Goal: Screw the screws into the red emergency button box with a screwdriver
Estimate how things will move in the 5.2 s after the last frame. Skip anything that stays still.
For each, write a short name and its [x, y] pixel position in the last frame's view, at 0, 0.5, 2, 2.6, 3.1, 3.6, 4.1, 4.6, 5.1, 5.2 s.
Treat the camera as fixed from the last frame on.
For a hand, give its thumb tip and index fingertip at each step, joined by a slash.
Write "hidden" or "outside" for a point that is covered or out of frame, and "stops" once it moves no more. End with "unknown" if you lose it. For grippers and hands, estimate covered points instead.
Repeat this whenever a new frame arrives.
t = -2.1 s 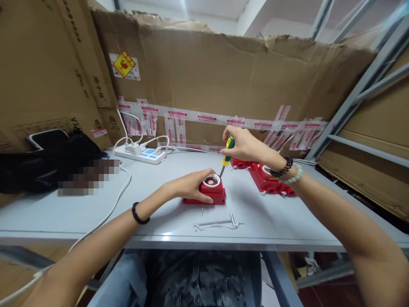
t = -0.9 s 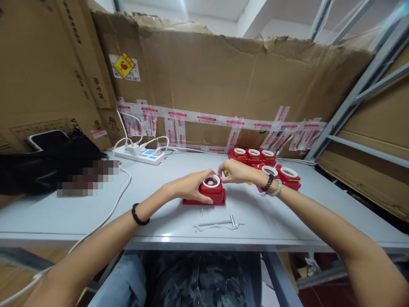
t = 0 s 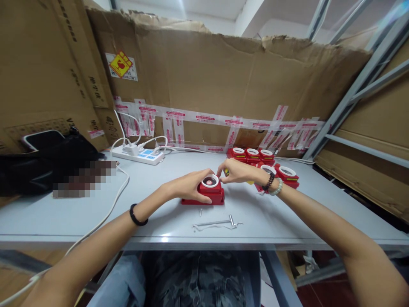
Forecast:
green and yellow screwdriver: [227, 171] [227, 168] [232, 213] [266, 167] [251, 166] [227, 168] [227, 168] [220, 164] [226, 166] [225, 165]
left hand: [212, 202]/[214, 182] [212, 202]/[214, 182] [206, 216]/[208, 224] [204, 200]/[213, 171] [215, 177]/[211, 163] [216, 185]/[217, 172] [211, 177]/[209, 172] [211, 178]/[209, 174] stops
right hand: [221, 181]/[218, 179] [224, 175]/[221, 175] [231, 215]/[229, 219] [242, 154]/[242, 159] [239, 138]/[240, 146] [230, 128]/[230, 151] [223, 132]/[230, 153] [212, 148]/[218, 153] [219, 158]/[224, 153] [216, 151]/[228, 153]

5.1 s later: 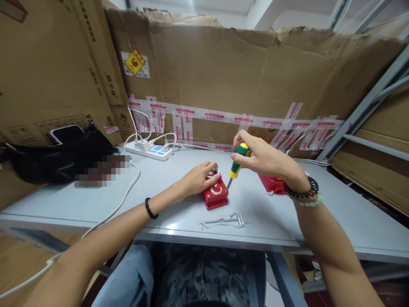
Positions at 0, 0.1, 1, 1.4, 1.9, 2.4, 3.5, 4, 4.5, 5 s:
right hand: [230, 155]/[235, 151] [227, 148]/[240, 151] [232, 154]/[235, 149] [233, 158]/[233, 153] [234, 158]/[233, 148] [233, 163]/[233, 151] [235, 155]/[235, 147] [233, 163]/[233, 147] [233, 161]/[234, 147] [234, 159]/[233, 141]

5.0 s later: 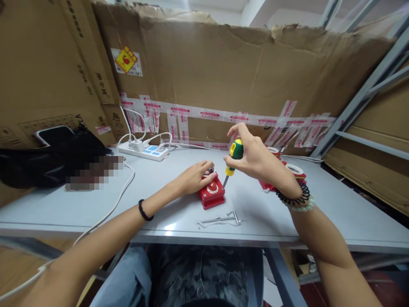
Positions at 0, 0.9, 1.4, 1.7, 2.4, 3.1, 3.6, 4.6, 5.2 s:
green and yellow screwdriver: [233, 159] [232, 183] [233, 185] [232, 204] [225, 164] [222, 165] [217, 163] stops
red button box base: [212, 200] [211, 200] [211, 199] [211, 199] [207, 191] stops
left hand: [216, 174]/[215, 173] [215, 174]/[214, 172] [215, 174]/[214, 172] [215, 175]/[214, 172] [210, 168]/[212, 162] [210, 171]/[207, 168] stops
right hand: [230, 158]/[228, 139] [219, 186]/[231, 192] [227, 195]/[227, 195] [226, 211]/[228, 215] [226, 124]/[228, 149] [219, 133]/[224, 150] [213, 160]/[211, 150] [218, 153]/[218, 148] [217, 158]/[212, 150]

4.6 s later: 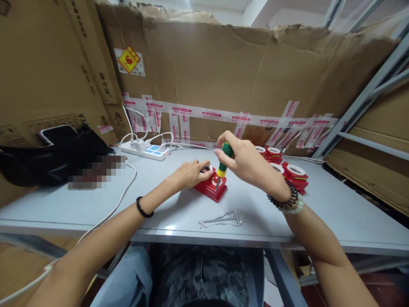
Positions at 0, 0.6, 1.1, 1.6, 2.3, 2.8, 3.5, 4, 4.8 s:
green and yellow screwdriver: [224, 163] [222, 162] [223, 162] [223, 161] [223, 162] [225, 161] [226, 161] [234, 161] [222, 182]
right hand: [221, 152]/[221, 148] [220, 158]/[216, 150] [217, 153]/[220, 149] [219, 160]/[217, 144] [218, 163]/[220, 149] [222, 159]/[225, 146] [225, 162]/[224, 148] [229, 156]/[227, 145] [218, 186]/[219, 189]

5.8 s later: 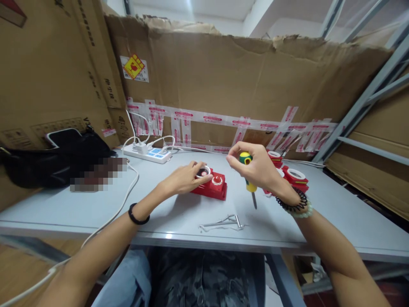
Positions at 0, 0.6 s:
green and yellow screwdriver: [249, 176] [246, 163]
red button box lid with white ring: [210, 179] [207, 160]
left hand: [211, 176]/[206, 168] [206, 167]/[204, 153]
right hand: [229, 157]/[230, 161] [224, 146]/[226, 144]

